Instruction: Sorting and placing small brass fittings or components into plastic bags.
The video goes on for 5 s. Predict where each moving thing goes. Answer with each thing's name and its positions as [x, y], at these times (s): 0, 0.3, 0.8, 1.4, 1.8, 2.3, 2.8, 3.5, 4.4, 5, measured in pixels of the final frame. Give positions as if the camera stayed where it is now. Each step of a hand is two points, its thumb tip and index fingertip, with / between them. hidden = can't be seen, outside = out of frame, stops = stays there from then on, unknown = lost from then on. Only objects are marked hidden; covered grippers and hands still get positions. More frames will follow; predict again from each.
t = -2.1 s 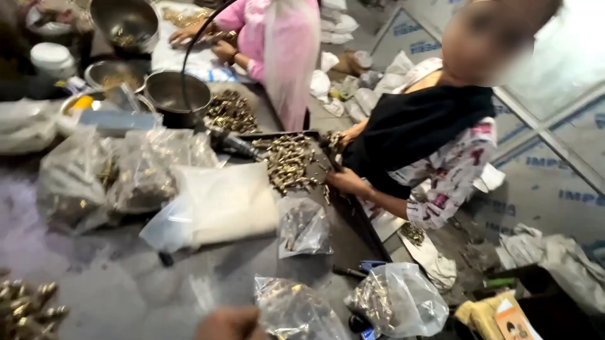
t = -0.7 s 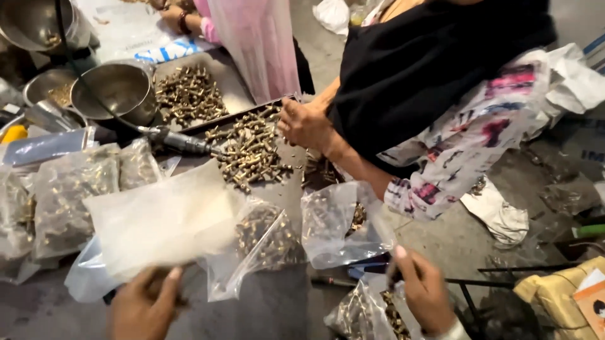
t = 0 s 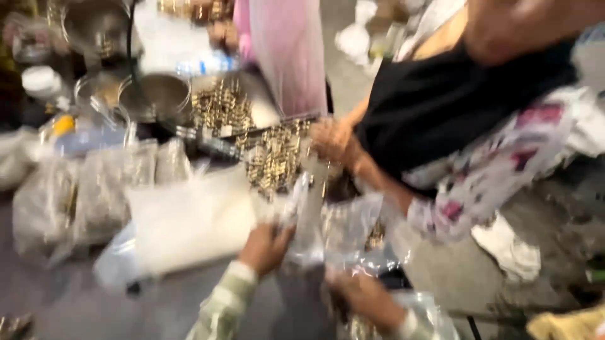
clear plastic bag with a few brass fittings: [355, 231] [365, 239] [340, 219] [366, 211] [368, 194] [338, 183] stops
clear plastic bag of small brass fittings: [295, 222] [277, 240] [293, 208] [301, 212] [310, 209] [296, 198] stops
clear plastic bag: [118, 260] [118, 260] [118, 260] [118, 260] [118, 260] [118, 260] [118, 260] [112, 235] outside outside
left hand: [290, 231]/[282, 237] [252, 256]/[255, 241] [295, 251]/[281, 213] [309, 249]/[279, 206] [326, 263]/[284, 215] [313, 262]/[288, 216] outside [98, 240]/[98, 245] [173, 311]/[172, 320] [222, 295]/[209, 279]
right hand: [347, 268]/[337, 260] [368, 265]/[388, 239] [349, 233]/[367, 207] [387, 218]/[385, 212] [376, 219]/[381, 195] [370, 200]/[385, 187] [303, 295]/[303, 279] outside outside [364, 301]/[356, 300]

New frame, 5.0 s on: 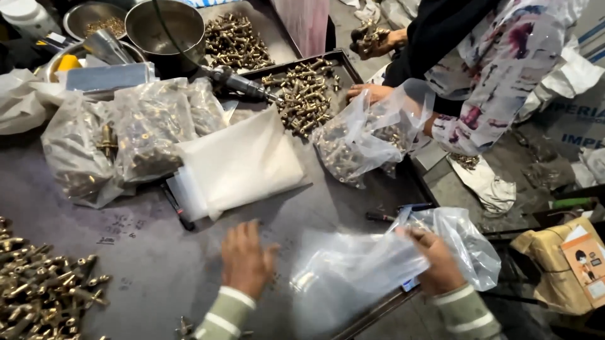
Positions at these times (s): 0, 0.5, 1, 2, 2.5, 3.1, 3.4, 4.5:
clear plastic bag: [352, 276] [296, 255] [251, 288] [289, 259] [286, 252] [293, 271] stops
left hand: [275, 240]/[259, 228] [265, 269]/[253, 274] [282, 322]/[280, 298] [305, 301]/[305, 263] [232, 282]/[231, 267] [239, 266]/[246, 266] [257, 305]/[249, 269] outside/[221, 329]
right hand: [401, 236]/[391, 236] [316, 240]/[324, 242] [262, 298]/[252, 279] [340, 296]/[339, 267] [345, 279]/[353, 267] [358, 283]/[352, 277] [314, 297]/[326, 286] [279, 302]/[275, 279]

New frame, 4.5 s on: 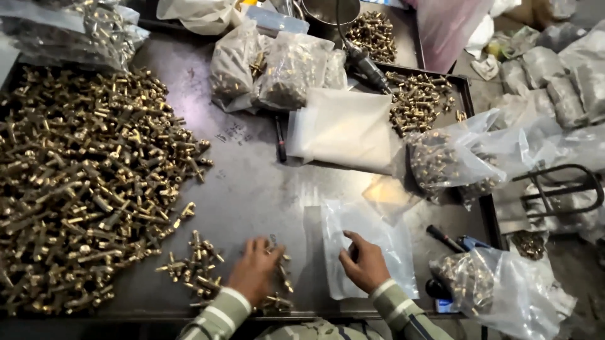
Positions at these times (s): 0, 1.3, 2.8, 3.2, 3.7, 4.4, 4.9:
handful of brass fittings: [196, 264] [196, 264] [196, 264] [242, 236] [250, 258] [239, 244] [251, 241]
left hand: [266, 266]/[284, 248] [278, 283]/[277, 275] [190, 237]/[179, 233] [229, 229]/[209, 215] [219, 240]/[239, 237] [216, 231]/[204, 232] [228, 253]/[222, 230]
right hand: [342, 250]/[345, 232] [354, 269]/[354, 232] [282, 248]/[277, 250] [250, 220]/[259, 204] [277, 243]/[273, 222] [307, 251]/[295, 232] [266, 250]/[259, 229]

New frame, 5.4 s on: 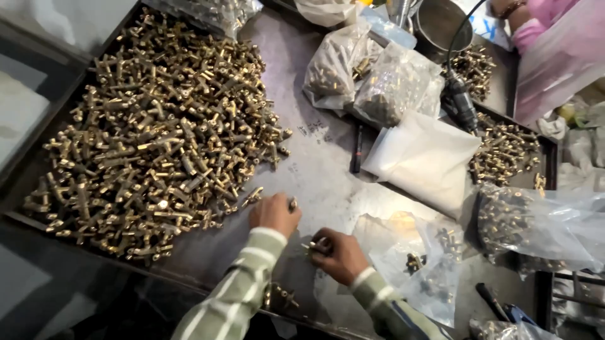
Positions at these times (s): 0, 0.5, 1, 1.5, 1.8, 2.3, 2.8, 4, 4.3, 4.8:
clear plastic bag: [416, 264] [416, 264] [416, 264] [416, 264] [416, 264] [416, 264] [416, 264] [430, 281] [420, 269] [401, 257]
handful of brass fittings: [291, 205] [336, 253] hidden hidden hidden hidden hidden hidden hidden hidden
handful of brass fittings: hidden hidden hidden [189, 232] [201, 216] [206, 206] [257, 270] [373, 257] [377, 240] hidden
left hand: [296, 207]/[281, 202] [327, 229]/[340, 236] [297, 281]/[272, 269] [208, 228]/[195, 239] [214, 210]/[206, 213] [221, 216]/[216, 210] [259, 246]/[257, 253] [380, 259]/[371, 252] [373, 249]/[370, 247] [227, 211]/[211, 206]
right hand: [312, 256]/[314, 241] [411, 235]/[402, 214] [357, 224]/[352, 209] [255, 201]/[244, 190] [247, 172]/[251, 154] [256, 176]/[260, 161] [331, 230]/[331, 224] [423, 233]/[398, 226] [407, 217]/[388, 212] [256, 140]/[273, 130]

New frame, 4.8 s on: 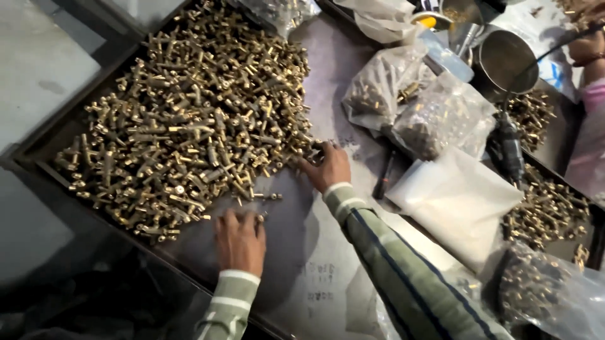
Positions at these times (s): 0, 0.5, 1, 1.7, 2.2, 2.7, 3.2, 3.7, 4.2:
handful of brass fittings: [248, 210] [265, 196] [331, 280] hidden hidden hidden hidden hidden hidden
handful of brass fittings: hidden hidden hidden [296, 154] [307, 180] [300, 252] [326, 225] [328, 247] [339, 293]
left hand: [257, 224]/[243, 215] [274, 200]/[272, 197] [325, 250]/[341, 266] [310, 172]/[299, 143] [313, 181]/[316, 173] [284, 236]/[282, 232] [326, 228]/[332, 219] [342, 258]/[334, 239] [340, 267]/[353, 278]
right hand: [300, 158]/[319, 150] [342, 213]/[352, 203] [399, 287]/[400, 278] [352, 189]/[353, 173] [329, 210]/[327, 177] [378, 268]/[367, 246] [351, 252]/[351, 243] [391, 258]/[381, 259] [401, 309]/[392, 290]

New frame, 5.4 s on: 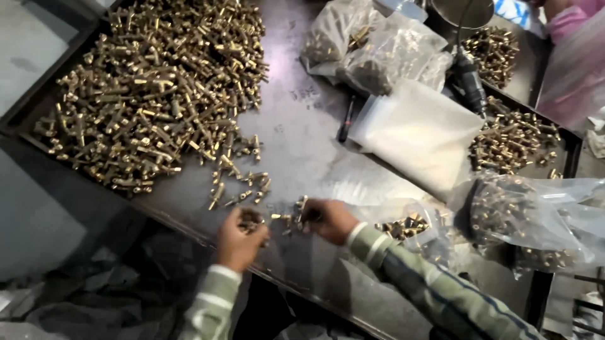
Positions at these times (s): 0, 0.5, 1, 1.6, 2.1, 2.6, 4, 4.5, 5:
clear plastic bag: [406, 238] [406, 238] [406, 238] [407, 260] [390, 237] stops
handful of brass fittings: [251, 223] [252, 198] [285, 239] [295, 217] hidden hidden hidden hidden hidden
handful of brass fittings: hidden hidden hidden hidden [204, 194] [232, 175] [230, 170] [224, 119] [216, 143]
left hand: [265, 225]/[259, 216] [267, 197]/[257, 196] [270, 215]/[287, 222] [310, 213]/[305, 208] [224, 187]/[213, 186] [246, 173]/[242, 174] [248, 169]/[238, 168] [231, 132]/[231, 117] [228, 155]/[228, 144]
right hand: [309, 228]/[303, 221] [288, 208]/[296, 196] [320, 236]/[321, 216] [377, 240]/[366, 194] [280, 191]/[279, 172] [283, 191]/[286, 181] [301, 162]/[306, 155] [248, 148]/[263, 137] [301, 177]/[301, 169]

